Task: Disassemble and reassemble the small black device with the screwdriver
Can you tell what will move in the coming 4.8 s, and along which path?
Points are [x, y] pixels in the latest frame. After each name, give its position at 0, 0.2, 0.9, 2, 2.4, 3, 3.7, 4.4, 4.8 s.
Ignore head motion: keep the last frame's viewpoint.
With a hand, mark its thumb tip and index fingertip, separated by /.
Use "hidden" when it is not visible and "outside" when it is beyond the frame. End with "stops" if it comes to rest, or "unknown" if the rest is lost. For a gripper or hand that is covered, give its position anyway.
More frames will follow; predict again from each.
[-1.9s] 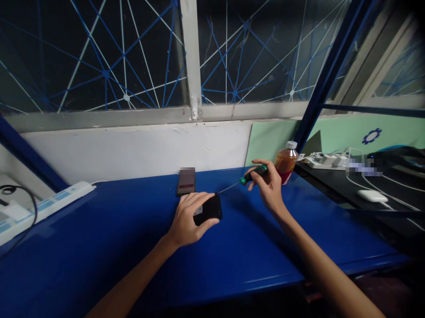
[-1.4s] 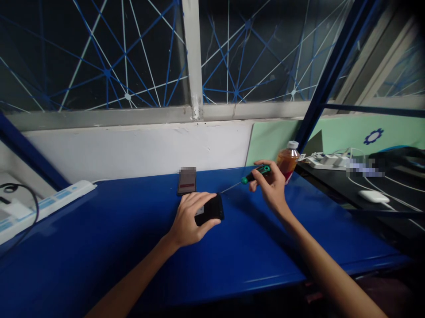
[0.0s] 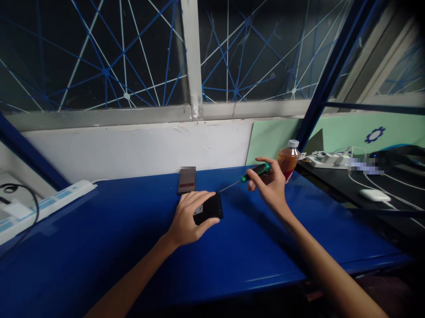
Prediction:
small black rectangular device: [203, 209] [203, 209] [203, 210] [202, 211] [197, 214] stops
green and black screwdriver: [246, 178] [246, 179] [246, 179] [248, 177] [246, 181] [239, 184] [236, 186] stops
left hand: [218, 218]/[217, 195] [217, 219]/[216, 195] [218, 219]/[217, 195] [218, 221]/[217, 196] [217, 225]/[218, 201] [213, 207]/[212, 199] [210, 204]/[212, 204] stops
right hand: [249, 172]/[256, 160] [252, 171]/[256, 161] [253, 170]/[255, 163] [252, 168]/[256, 168] [246, 173]/[249, 174] [243, 171]/[247, 174] [240, 174]/[244, 176] stops

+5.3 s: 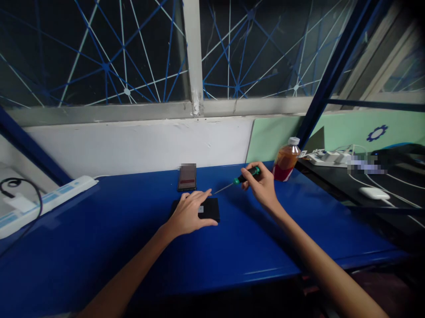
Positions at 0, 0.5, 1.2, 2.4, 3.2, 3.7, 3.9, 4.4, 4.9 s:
small black rectangular device: [196, 210] [198, 198] stops
left hand: [218, 223]/[215, 189] [213, 206]/[209, 184] [211, 203]/[208, 183] [211, 204]/[208, 186] [210, 202]/[207, 186] [211, 203]/[208, 185] stops

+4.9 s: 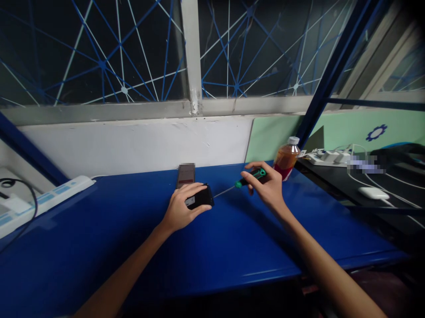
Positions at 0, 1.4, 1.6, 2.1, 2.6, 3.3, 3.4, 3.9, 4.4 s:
small black rectangular device: [195, 199] [196, 199] [196, 199] [196, 200] [195, 209] [193, 211] [193, 211] [194, 215] [194, 220]
left hand: [210, 206]/[208, 188] [210, 205]/[208, 187] [211, 206]/[209, 188] [211, 205]/[209, 188] [214, 215]/[214, 195] [203, 220]/[218, 205] [203, 220]/[218, 206] [210, 219]/[211, 199] [211, 211]/[205, 194]

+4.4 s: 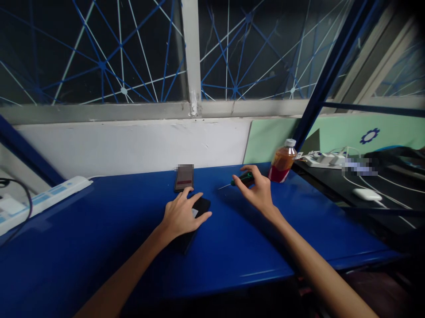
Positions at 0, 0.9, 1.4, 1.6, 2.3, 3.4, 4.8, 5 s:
small black rectangular device: [192, 221] [192, 220] [186, 214] [186, 214] [186, 214] [186, 214] [193, 204] [193, 204]
left hand: [209, 212]/[203, 194] [201, 201]/[202, 209] [203, 202]/[207, 195] [208, 204]/[209, 200] [206, 202]/[209, 203] [206, 202]/[210, 204] [210, 219]/[208, 190] [209, 218]/[208, 189]
right hand: [235, 178]/[240, 172] [237, 176]/[244, 172] [238, 173]/[244, 173] [234, 175]/[241, 175] [232, 178]/[238, 176] [231, 180]/[238, 177] [242, 172]/[249, 171] [242, 172]/[249, 170]

